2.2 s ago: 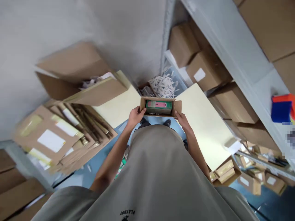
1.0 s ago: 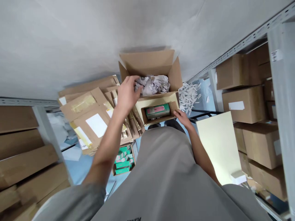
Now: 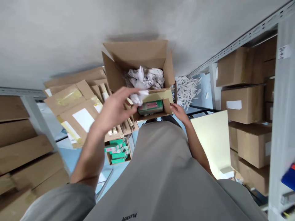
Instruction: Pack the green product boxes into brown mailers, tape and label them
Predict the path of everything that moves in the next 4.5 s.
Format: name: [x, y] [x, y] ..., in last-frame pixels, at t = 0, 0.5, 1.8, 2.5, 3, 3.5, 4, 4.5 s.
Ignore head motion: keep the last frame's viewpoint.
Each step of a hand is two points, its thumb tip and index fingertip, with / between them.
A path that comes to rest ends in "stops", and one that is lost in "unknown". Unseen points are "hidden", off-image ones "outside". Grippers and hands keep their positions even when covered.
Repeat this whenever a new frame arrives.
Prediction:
small brown cardboard mailer box: [153, 109] [160, 107] [152, 111] [161, 113] [211, 138] [229, 155] [226, 155] [224, 152]
green product box: [151, 107] [158, 107] [153, 108] [160, 110] [203, 131] [219, 149] [219, 147] hidden
crumpled white paper wad: [139, 97] [152, 107] [150, 106] hidden hidden [221, 149] [220, 147] hidden
left hand: [136, 105]/[142, 91] [154, 105]/[157, 100] [144, 114]/[149, 105] [148, 112]/[146, 112] [196, 127]/[196, 121] [214, 146]/[217, 137] [216, 142]/[224, 137] [215, 141]/[217, 139]
right hand: [168, 106]/[168, 104] [166, 108]/[166, 107] [167, 105]/[167, 106] [175, 113]/[174, 118] [212, 143]/[206, 146] [221, 159]/[219, 154] [218, 157]/[224, 153] [217, 156]/[217, 152]

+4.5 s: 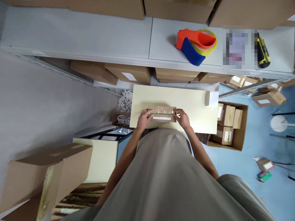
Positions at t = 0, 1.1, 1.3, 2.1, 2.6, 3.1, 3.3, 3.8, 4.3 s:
small brown cardboard mailer box: [162, 114] [156, 114] stops
orange and blue tape dispenser: [196, 45] [181, 83] [167, 105] [155, 125] [158, 124] [164, 125] [167, 119] [163, 115] [163, 115]
left hand: [152, 115]/[153, 110] [165, 106]/[165, 103] [161, 118]/[160, 117] [149, 121]/[149, 118] [150, 119]/[150, 119] [145, 117]/[145, 119] [142, 112]/[142, 115] [145, 111]/[145, 113] [147, 110]/[146, 104]
right hand: [174, 115]/[173, 112] [172, 91]/[176, 85] [162, 114]/[164, 110] [156, 134]/[157, 124] [161, 133]/[162, 125] [162, 129]/[169, 127] [165, 123]/[172, 122] [159, 118]/[163, 116] [158, 118]/[166, 118]

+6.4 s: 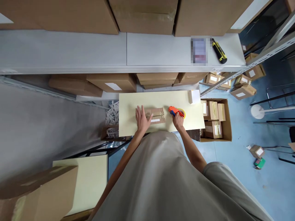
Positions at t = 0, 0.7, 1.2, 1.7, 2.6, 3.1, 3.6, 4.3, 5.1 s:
small brown cardboard mailer box: [154, 116] [150, 116] [150, 114] stops
orange and blue tape dispenser: [177, 112] [176, 112] [176, 112] [176, 112] [175, 124] [180, 139] [185, 139] stops
left hand: [152, 114]/[143, 105] [142, 117]/[137, 114] [138, 118]/[136, 114] [142, 127]/[140, 124] [174, 134]/[174, 132] [177, 141]/[171, 134] [182, 142]/[180, 139] [183, 139]/[180, 137] [177, 135]/[175, 135]
right hand: [173, 115]/[177, 113] [168, 112]/[171, 111] [162, 113]/[162, 113] [167, 119]/[166, 115] [174, 130]/[173, 128] [183, 144]/[180, 138] [188, 145]/[185, 137] [190, 142]/[188, 136] [189, 143]/[185, 135]

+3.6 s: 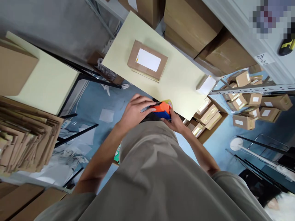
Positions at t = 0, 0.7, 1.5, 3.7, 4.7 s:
orange and blue tape dispenser: [162, 110] [165, 110] [164, 112] [172, 89] [180, 94]
left hand: [156, 108]/[157, 105] [160, 108]/[159, 105] [158, 102]/[156, 102] unknown
right hand: [160, 119]/[164, 112] [164, 119]/[168, 113] [163, 119]/[166, 111] [168, 93]/[173, 91] [175, 96]/[178, 96]

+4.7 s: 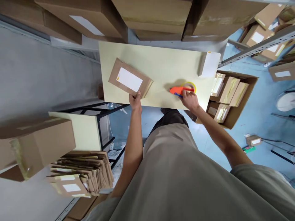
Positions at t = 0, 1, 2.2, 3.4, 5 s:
small brown cardboard mailer box: [130, 79] [125, 84] [128, 91] [109, 97] [131, 94]
orange and blue tape dispenser: [183, 90] [145, 96] [156, 97] [129, 19] hidden
left hand: [140, 88]/[137, 88] [141, 75]/[126, 66] [149, 98]/[149, 89] [148, 60]/[143, 32] [131, 79]/[122, 74]
right hand: [178, 95]/[181, 92] [144, 101]/[141, 100] [158, 103]/[155, 99] [139, 42]/[142, 35] [153, 93]/[150, 95]

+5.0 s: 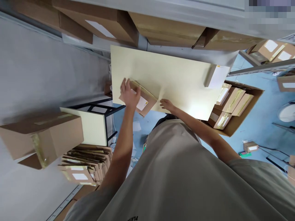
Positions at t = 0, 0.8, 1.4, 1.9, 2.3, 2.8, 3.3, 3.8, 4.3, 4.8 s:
small brown cardboard mailer box: [139, 99] [173, 103] [173, 101] [173, 94] [176, 95] [174, 93] [171, 94] stops
white shipping label: hidden hidden hidden hidden hidden [219, 73] [215, 91] [210, 106] [201, 99] [193, 104]
left hand: [141, 86]/[132, 80] [159, 104]/[160, 107] [162, 108]/[160, 103] [154, 100]/[157, 93] [167, 90]/[170, 83] [172, 97]/[174, 91] [202, 91]/[211, 80] [203, 94]/[211, 84] [186, 101]/[187, 99] [182, 118]/[178, 112]
right hand: [160, 100]/[156, 100] [189, 98]/[188, 99] [183, 108]/[185, 106] [193, 102]/[190, 92] [217, 75]/[218, 65] [218, 69]/[216, 67] [212, 99]/[208, 99] [205, 114]/[205, 115] [210, 85]/[209, 84] [195, 90]/[199, 85]

